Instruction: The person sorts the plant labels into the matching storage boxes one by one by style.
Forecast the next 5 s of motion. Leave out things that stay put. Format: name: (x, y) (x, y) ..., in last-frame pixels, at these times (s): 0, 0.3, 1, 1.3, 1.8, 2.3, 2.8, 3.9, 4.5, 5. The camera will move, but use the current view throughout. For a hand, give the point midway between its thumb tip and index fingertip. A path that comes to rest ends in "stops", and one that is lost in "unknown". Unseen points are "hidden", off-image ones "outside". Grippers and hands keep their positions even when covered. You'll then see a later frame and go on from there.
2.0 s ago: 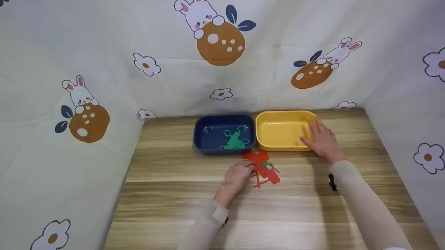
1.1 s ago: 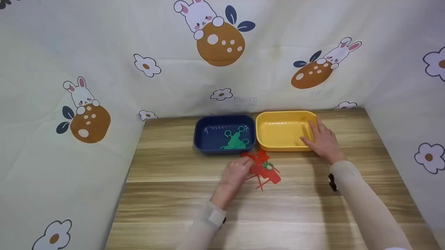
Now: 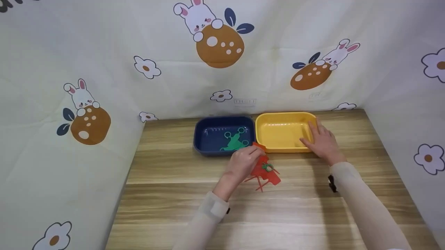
red T-shaped plant label: (259, 146) (261, 142) (266, 135) (266, 135) (268, 142) (268, 141) (268, 140) stops
left hand: (260, 156) (261, 152) (266, 144) (267, 142) (264, 144) (263, 145) (265, 148) (263, 150) (256, 151) (251, 161)

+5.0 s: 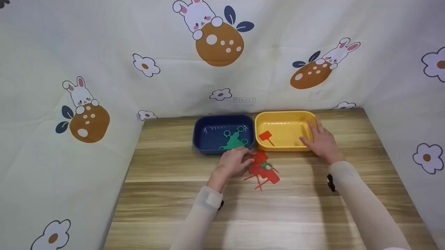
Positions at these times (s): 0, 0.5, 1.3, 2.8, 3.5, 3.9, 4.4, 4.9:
red T-shaped plant label: hidden (254, 160) (254, 160) (255, 157) (257, 154) (259, 151) (261, 146) (262, 141)
left hand: (250, 159) (245, 170) (242, 174) (242, 171) (244, 168) (246, 164) (248, 158) (250, 152)

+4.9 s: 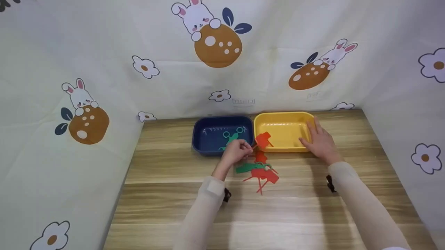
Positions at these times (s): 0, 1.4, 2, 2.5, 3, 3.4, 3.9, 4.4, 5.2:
red T-shaped plant label: (261, 142) (271, 131) (274, 134) (278, 143) stops
left hand: (249, 153) (260, 143) (262, 144) (260, 142) (260, 143) (260, 143) (259, 144) (259, 149) (258, 160)

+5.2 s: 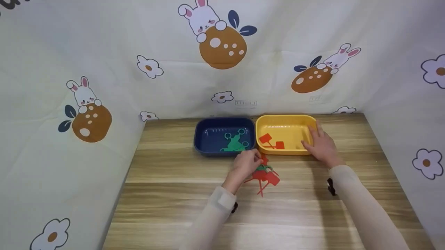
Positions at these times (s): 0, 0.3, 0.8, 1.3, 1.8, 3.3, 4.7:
red T-shaped plant label: (258, 176) (258, 176) (259, 176) (260, 176) (260, 176) (257, 172) (257, 160)
left hand: (259, 162) (258, 169) (256, 173) (257, 188) (255, 188) (248, 182) (251, 169)

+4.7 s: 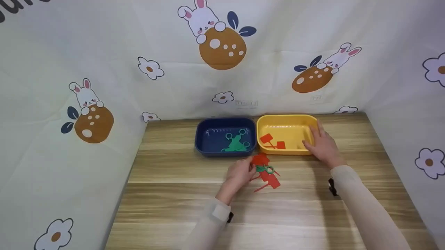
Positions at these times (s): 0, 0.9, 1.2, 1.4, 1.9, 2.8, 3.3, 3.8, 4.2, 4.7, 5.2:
red T-shaped plant label: (258, 160) (261, 149) (262, 148) (264, 145) (266, 141) (272, 129) (275, 132) (283, 137) (284, 141) stops
left hand: (252, 169) (255, 158) (256, 155) (257, 152) (258, 147) (264, 141) (267, 143) (274, 147) (279, 151) (279, 149) (284, 149)

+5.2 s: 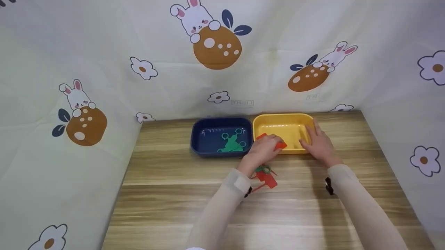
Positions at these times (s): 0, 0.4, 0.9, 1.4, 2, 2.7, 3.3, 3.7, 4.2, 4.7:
red T-shaped plant label: (270, 181) (270, 181) (270, 181) (270, 181) (270, 181) (270, 181) (271, 182) (272, 183) (272, 176) (273, 168)
left hand: (280, 149) (278, 151) (271, 156) (266, 163) (261, 176) (258, 188) (255, 191) (254, 188) (255, 179) (256, 170)

